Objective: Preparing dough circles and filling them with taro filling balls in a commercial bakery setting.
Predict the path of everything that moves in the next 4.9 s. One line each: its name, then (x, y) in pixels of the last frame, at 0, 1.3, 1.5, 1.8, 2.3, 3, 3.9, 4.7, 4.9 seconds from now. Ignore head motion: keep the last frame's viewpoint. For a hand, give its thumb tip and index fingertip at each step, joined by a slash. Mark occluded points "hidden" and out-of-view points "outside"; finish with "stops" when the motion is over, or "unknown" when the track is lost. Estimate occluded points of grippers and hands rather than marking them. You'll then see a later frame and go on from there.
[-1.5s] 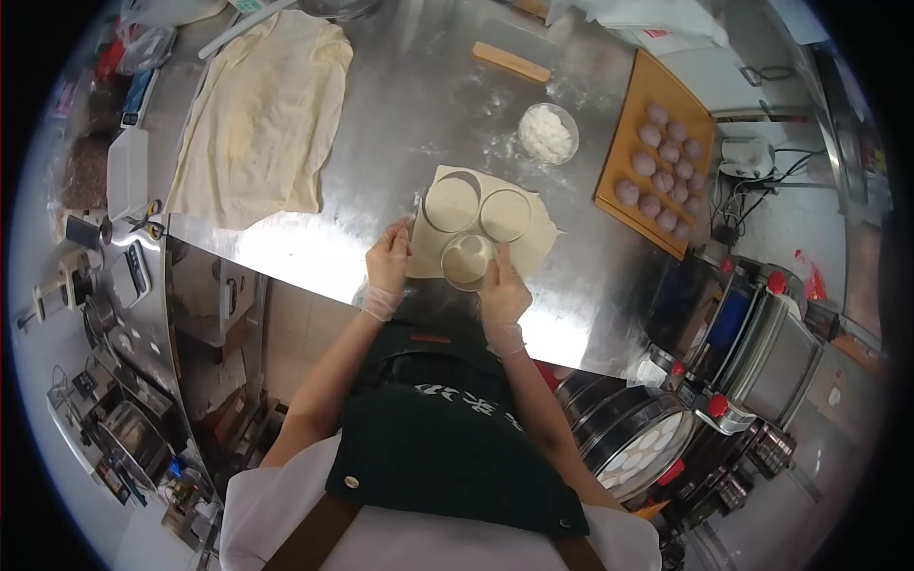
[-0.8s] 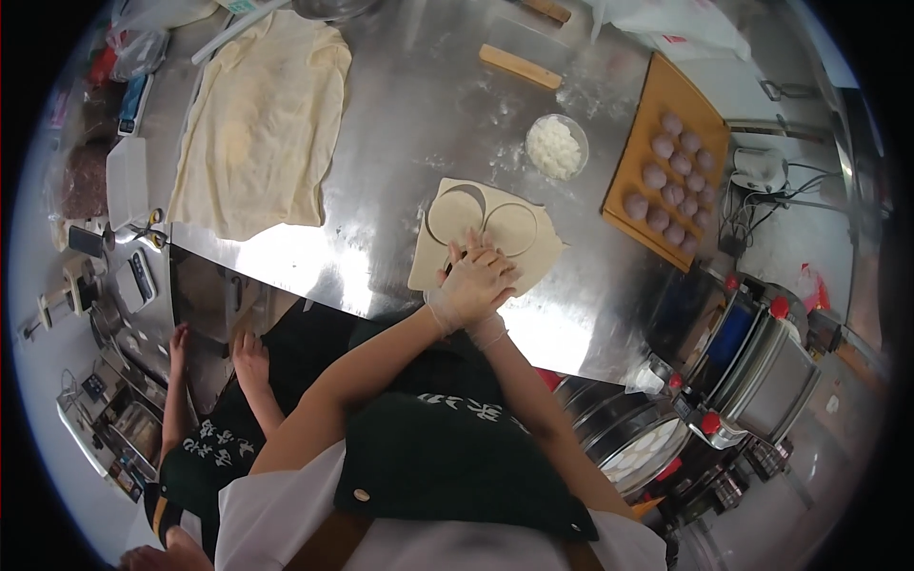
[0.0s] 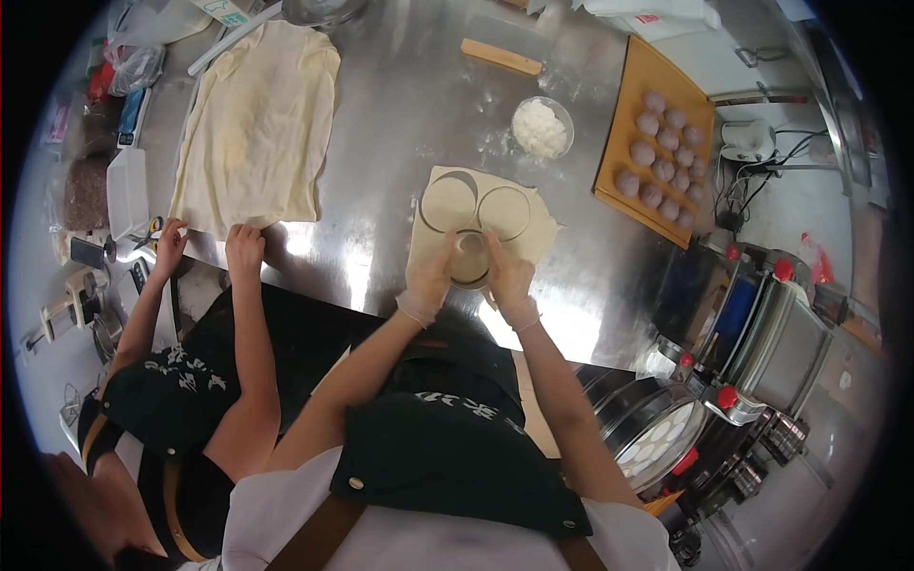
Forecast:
metal ring cutter: (470, 258) (613, 261) stops
dough sheet: (483, 228) (480, 256) (475, 254) (487, 260) (555, 280) stops
round dough disc: (448, 204) (448, 204) (448, 204) (448, 204) (448, 204) (448, 204) (451, 207) (412, 218) (407, 230)
round dough disc: (503, 213) (503, 213) (503, 213) (503, 213) (503, 213) (503, 213) (500, 213) (415, 236) (412, 246)
left hand: (453, 255)/(454, 224) (459, 289)/(460, 268) (416, 261)/(401, 241) (455, 271)/(449, 264) (501, 297)/(504, 289) (431, 268)/(431, 264) (451, 200)/(449, 194) (406, 225)/(409, 208) (400, 234)/(404, 219)
right hand: (497, 255)/(493, 230) (540, 269)/(546, 260) (531, 274)/(537, 262) (529, 283)/(536, 268) (555, 309)/(564, 290) (477, 285)/(473, 265) (511, 212)/(519, 208) (481, 252)/(493, 246) (472, 256)/(480, 250)

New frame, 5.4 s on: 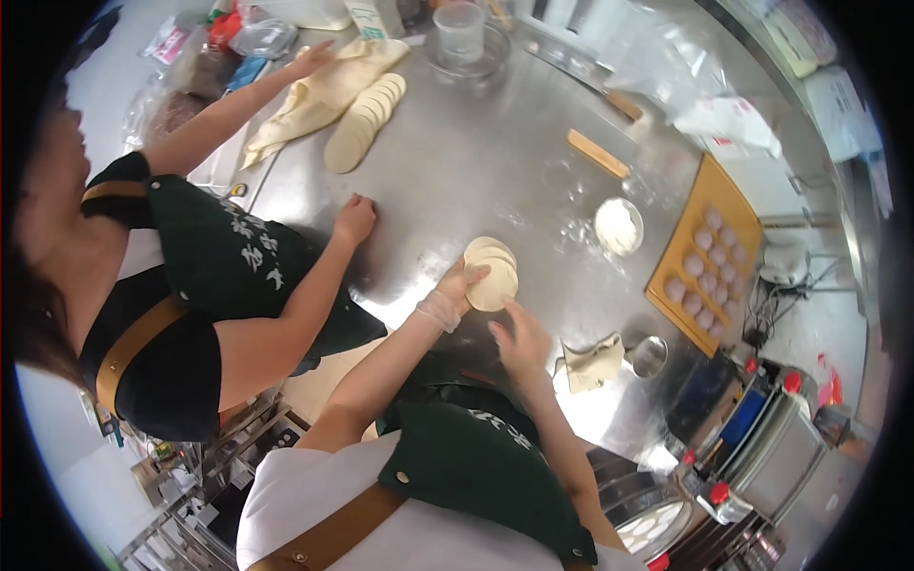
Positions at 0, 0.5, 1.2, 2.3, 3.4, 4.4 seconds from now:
dough sheet: (591, 364) (591, 364) (591, 364) (556, 345) (765, 520) (760, 493)
round dough disc: (487, 258) (425, 109) (426, 101) (426, 101) (426, 101) hidden
round dough disc: (490, 270) (422, 119) (418, 107) (418, 107) (418, 107) hidden
round dough disc: (491, 284) (418, 133) (407, 114) (407, 114) (407, 114) hidden
left hand: (489, 267)/(486, 249) (418, 115)/(415, 101) (498, 247)/(498, 232) (549, 329)/(553, 317) (768, 482)/(767, 483) (750, 496)/(773, 465)
right hand: (495, 327)/(505, 306) (544, 356)/(553, 340) (625, 411)/(643, 404) (694, 480)/(699, 473) (757, 497)/(779, 499) (765, 494)/(773, 466)

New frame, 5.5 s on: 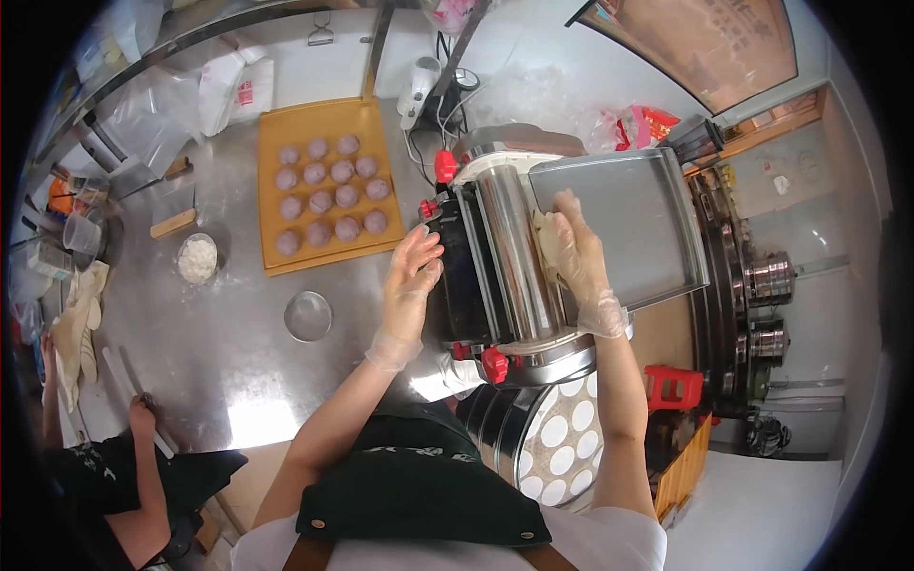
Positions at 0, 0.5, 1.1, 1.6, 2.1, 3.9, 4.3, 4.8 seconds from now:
dough sheet: (548, 243) (551, 244) (545, 250) (510, 261) (466, 255) (444, 284) (573, 258) (556, 251)
left hand: (438, 265)/(424, 230) (478, 260)/(487, 258) (488, 262)/(493, 261) (457, 267)/(462, 257) (427, 253)/(446, 254) (417, 230)/(437, 235) (432, 240)/(449, 240) (472, 261)/(485, 263)
right hand: (555, 222)/(555, 203) (615, 201)/(594, 189) (595, 216)/(599, 188) (478, 310)/(480, 266) (458, 278)/(462, 250) (476, 292)/(490, 275) (604, 255)/(616, 244) (596, 229)/(622, 205)

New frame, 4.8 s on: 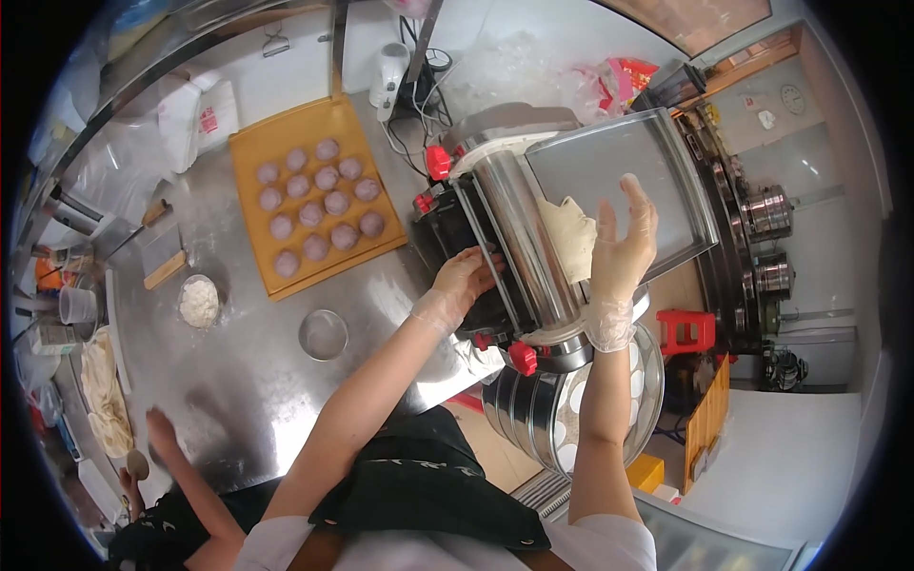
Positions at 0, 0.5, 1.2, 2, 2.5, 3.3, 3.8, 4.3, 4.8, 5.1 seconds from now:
dough sheet: (570, 237) (570, 237) (499, 261) (460, 277) (435, 289) (439, 305) (585, 233) (568, 233) stops
left hand: (481, 249)/(493, 248) (489, 241)/(509, 246) (486, 265)/(493, 247) (443, 280)/(443, 253) (419, 279)/(420, 254) (402, 259)/(418, 256) (429, 237)/(452, 230) (446, 238)/(463, 238) (480, 235)/(502, 239) (480, 236)/(497, 239)
right hand: (606, 206)/(631, 179) (610, 214)/(631, 187) (494, 374)/(497, 354) (514, 285)/(487, 260) (489, 271)/(451, 249) (448, 308)/(459, 288) (594, 218)/(591, 209) (609, 194)/(630, 174) (609, 203)/(628, 182) (613, 207)/(631, 184)

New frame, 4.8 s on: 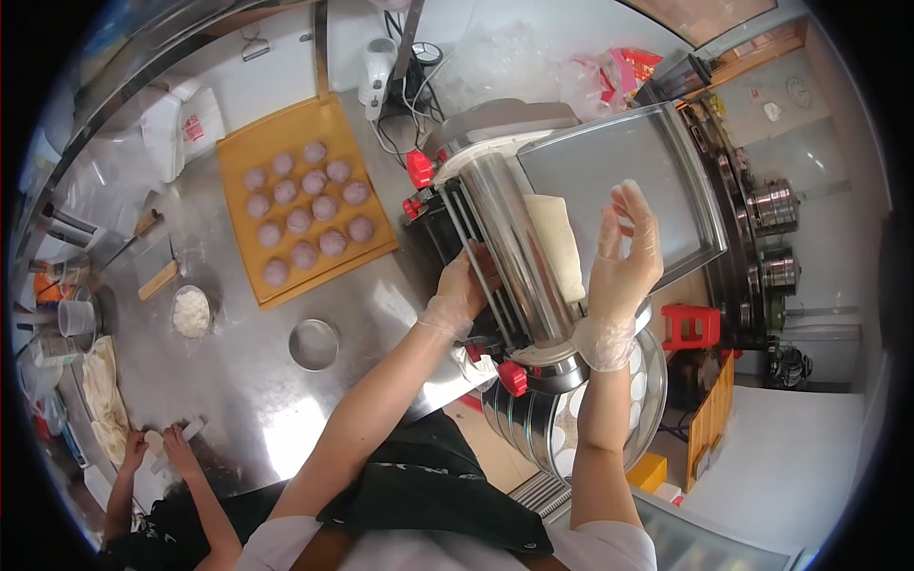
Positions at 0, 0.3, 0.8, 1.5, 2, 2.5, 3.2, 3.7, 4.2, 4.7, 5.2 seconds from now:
metal ring cutter: (314, 344) (314, 344) (314, 344) (314, 344) (314, 344) (352, 319) (373, 314) (373, 314) (373, 314) (393, 302) (356, 346)
dough sheet: (556, 247) (556, 247) (467, 278) (424, 322) (324, 402) (314, 406) stops
small bowl of flour: (193, 311) (193, 311) (193, 311) (193, 311) (193, 311) (193, 311) (241, 340) (252, 334) (246, 338) stops
left hand: (470, 240)/(494, 243) (470, 240)/(489, 243) (461, 273)/(456, 251) (383, 318)/(380, 304) (263, 415)/(258, 408) (296, 380)/(276, 364) (241, 340)/(242, 342) (246, 424)/(244, 415) (361, 388)/(325, 360) (369, 389)/(338, 358) (375, 398)/(347, 365)
right hand: (606, 209)/(628, 186) (610, 215)/(631, 189) (449, 334)/(436, 319) (442, 318)/(430, 297) (361, 379)/(352, 376) (382, 307)/(388, 304) (269, 349)/(261, 337) (273, 351)/(270, 347) (279, 354)/(263, 339) (400, 293)/(408, 281) (364, 338)/(371, 335)

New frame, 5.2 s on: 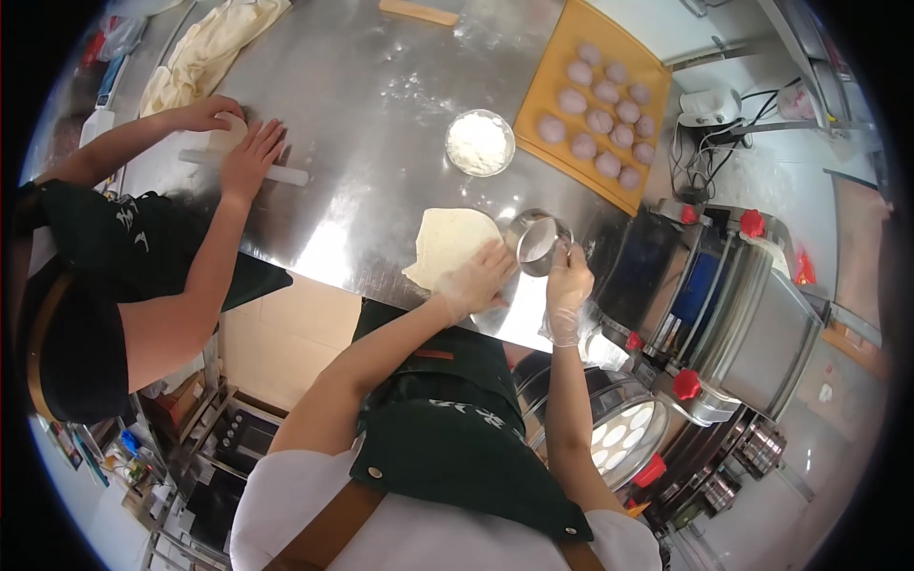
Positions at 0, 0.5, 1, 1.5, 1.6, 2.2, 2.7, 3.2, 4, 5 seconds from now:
metal ring cutter: (541, 244) (452, 240) (451, 241) hidden hidden hidden (450, 235) (467, 239) (569, 238) (569, 238)
dough sheet: (454, 251) (454, 251) (454, 251) (454, 251) (454, 251) (454, 251) (454, 251) (454, 251) (454, 271) (455, 271)
round dough disc: hidden hidden hidden hidden hidden hidden (449, 234) (449, 234) (449, 234) (343, 80)
left hand: (499, 294)/(507, 248) (420, 233)/(419, 223) (422, 234)/(422, 230) (446, 245)/(448, 219) (482, 267)/(491, 230) (483, 244)/(484, 213) (427, 223)/(434, 194) (425, 212)/(424, 194) (470, 316)/(472, 306) (334, 87)/(336, 76)
right hand: (563, 247)/(565, 250) (480, 242)/(487, 241) (477, 243)/(482, 244) (455, 243)/(472, 220) (425, 246)/(445, 211) (412, 248)/(423, 213) (471, 237)/(476, 215) (502, 242)/(506, 223) (466, 227)/(476, 218) (491, 293)/(492, 283)

